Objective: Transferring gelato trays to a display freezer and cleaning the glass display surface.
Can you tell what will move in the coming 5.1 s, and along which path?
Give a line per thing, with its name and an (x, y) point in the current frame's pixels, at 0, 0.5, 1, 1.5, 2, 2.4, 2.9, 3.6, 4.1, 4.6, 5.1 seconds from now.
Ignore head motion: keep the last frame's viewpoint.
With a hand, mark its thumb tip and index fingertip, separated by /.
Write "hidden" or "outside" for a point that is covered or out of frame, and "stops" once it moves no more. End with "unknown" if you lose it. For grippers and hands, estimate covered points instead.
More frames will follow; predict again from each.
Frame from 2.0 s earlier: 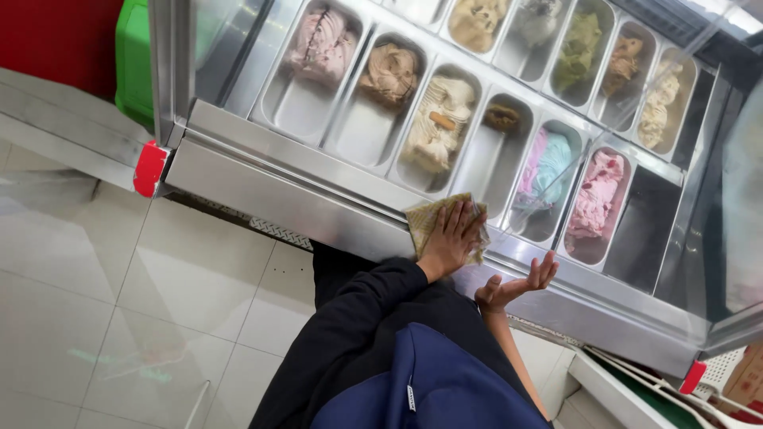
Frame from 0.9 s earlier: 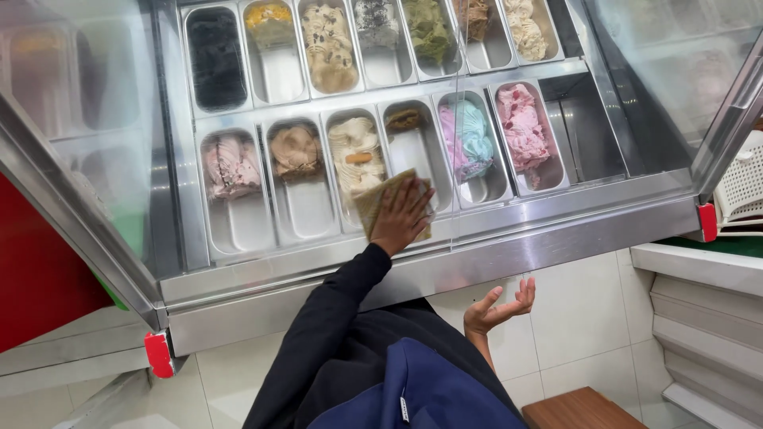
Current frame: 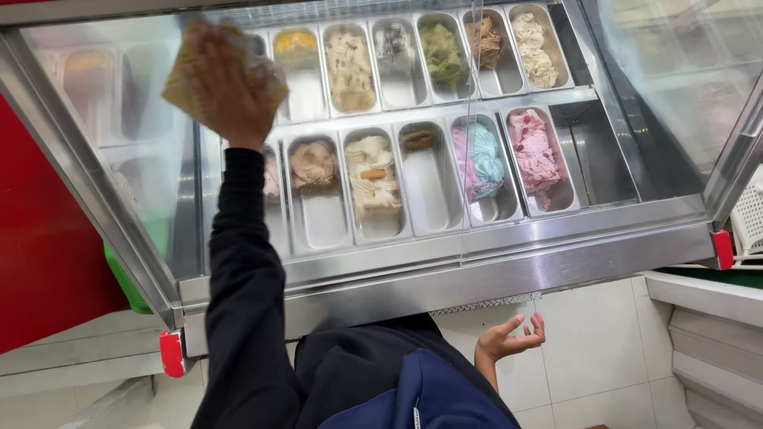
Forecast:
yellow patterned cleaning cloth: (222, 79) (281, 137) (251, 226) (288, 259) (185, 347) (197, 336) (434, 288) (604, 258) (709, 263) outside hidden
left hand: (258, 67)/(219, 36) (319, 128)/(275, 111) (295, 220)/(258, 195) (328, 241)/(291, 229) (229, 328)/(200, 310) (231, 317)/(193, 310) (439, 316)/(453, 284) (594, 265)/(600, 232) (669, 273)/(704, 248) outside outside
right hand: (523, 317)/(533, 320) (522, 343)/(531, 344) (515, 295)/(523, 290) (528, 302)/(533, 298) (502, 278)/(506, 273) (495, 307)/(499, 304) (539, 391)/(541, 390) outside outside outside outside

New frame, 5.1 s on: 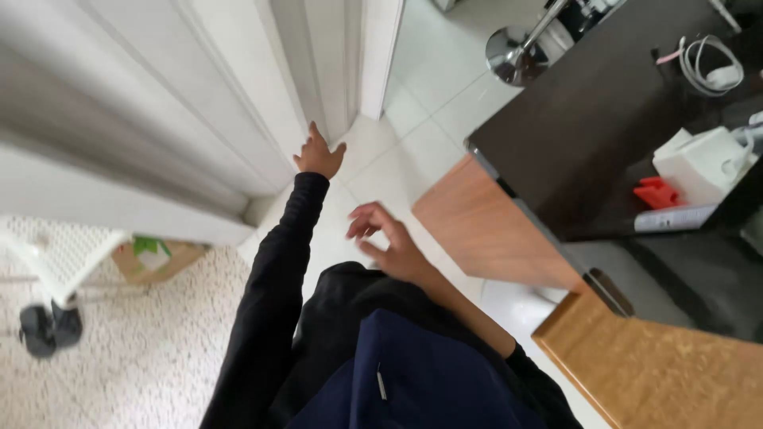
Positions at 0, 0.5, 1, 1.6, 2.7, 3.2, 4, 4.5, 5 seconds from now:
white paper tissue: (672, 143) (672, 143) (672, 143) (672, 143) (686, 101) (693, 121) outside outside outside
left hand: (341, 141)/(304, 115) outside outside outside unknown
right hand: (359, 238)/(353, 215) outside outside outside (724, 35)/(736, 33) (741, 65)/(744, 63) outside outside outside

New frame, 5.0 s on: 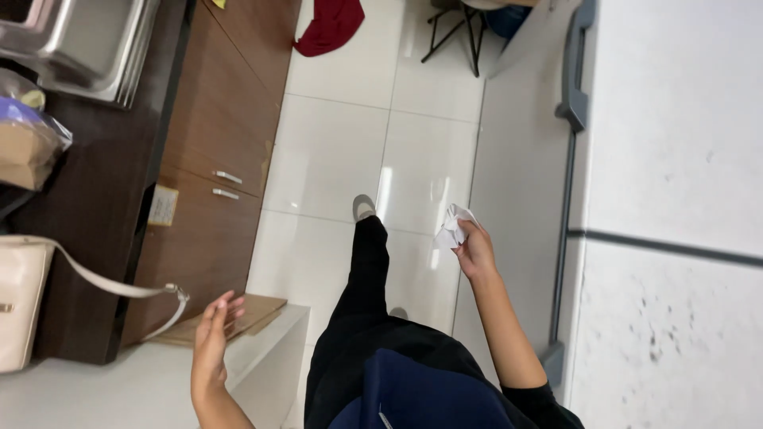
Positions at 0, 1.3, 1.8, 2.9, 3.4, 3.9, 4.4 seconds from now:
white paper tissue: (452, 228) outside outside outside outside outside outside
left hand: (223, 302)/(235, 295) outside outside outside outside outside outside
right hand: (461, 223)/(454, 219) outside outside outside outside outside outside

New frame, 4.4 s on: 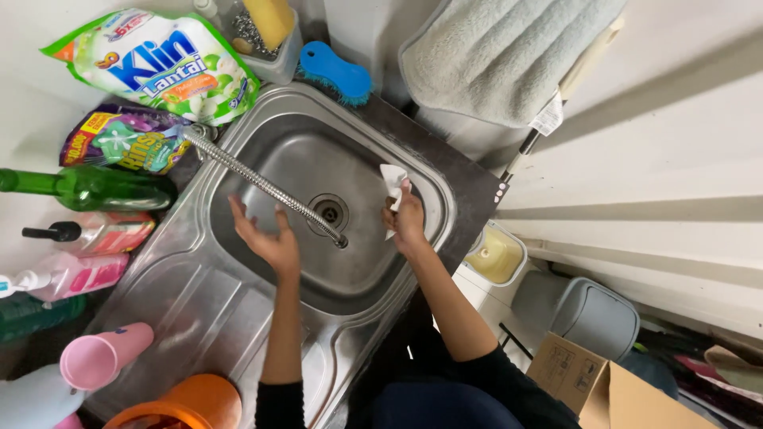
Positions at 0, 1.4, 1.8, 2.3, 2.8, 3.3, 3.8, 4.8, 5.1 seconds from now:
white paper tissue: (395, 188) outside outside outside outside outside outside outside outside
left hand: (279, 210)/(230, 201) outside outside outside outside outside outside outside outside
right hand: (411, 183)/(396, 203) outside outside outside outside outside outside outside outside

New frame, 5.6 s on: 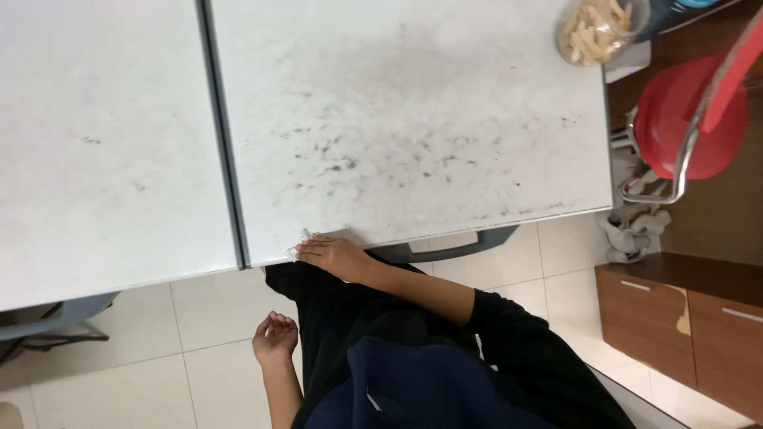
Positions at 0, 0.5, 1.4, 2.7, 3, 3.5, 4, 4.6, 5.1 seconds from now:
white paper tissue: (302, 243) (553, 192) (457, 207) (457, 195) (552, 151) (455, 198) (485, 134) (452, 203) (396, 215)
left hand: (268, 318)/(271, 313) (289, 288)/(293, 283) (305, 278)/(308, 276) (300, 285)/(304, 282) (297, 295)/(300, 291) (298, 294)/(300, 290) (296, 297)/(299, 294) (301, 300)/(303, 297) (300, 308)/(303, 305)
right hand: (316, 256)/(300, 247) (557, 206)/(558, 195) (455, 222)/(455, 207) (463, 205)/(455, 192) (547, 160)/(547, 147) (461, 206)/(452, 194) (486, 153)/(478, 137) (458, 216)/(445, 206) (404, 234)/(395, 217)

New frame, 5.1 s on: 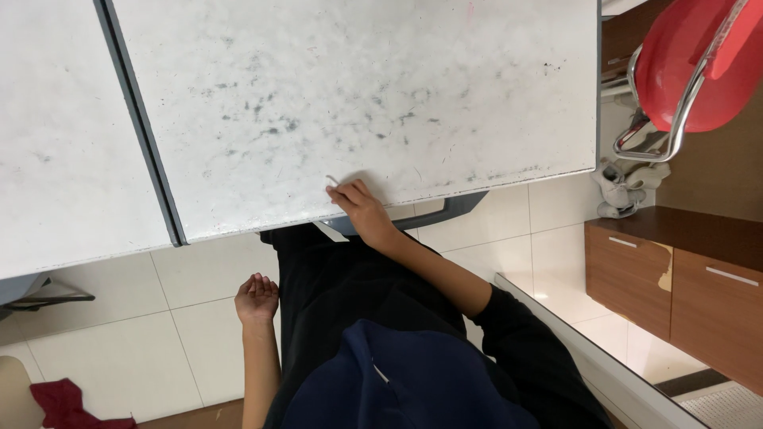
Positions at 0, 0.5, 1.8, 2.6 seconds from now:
white paper tissue: (333, 184) (422, 166) (205, 244) outside
left hand: (251, 279)/(254, 275) (253, 290)/(256, 286) (244, 385)/(252, 380) outside
right hand: (344, 205)/(331, 186) (416, 178)/(413, 174) (209, 237)/(206, 242) outside

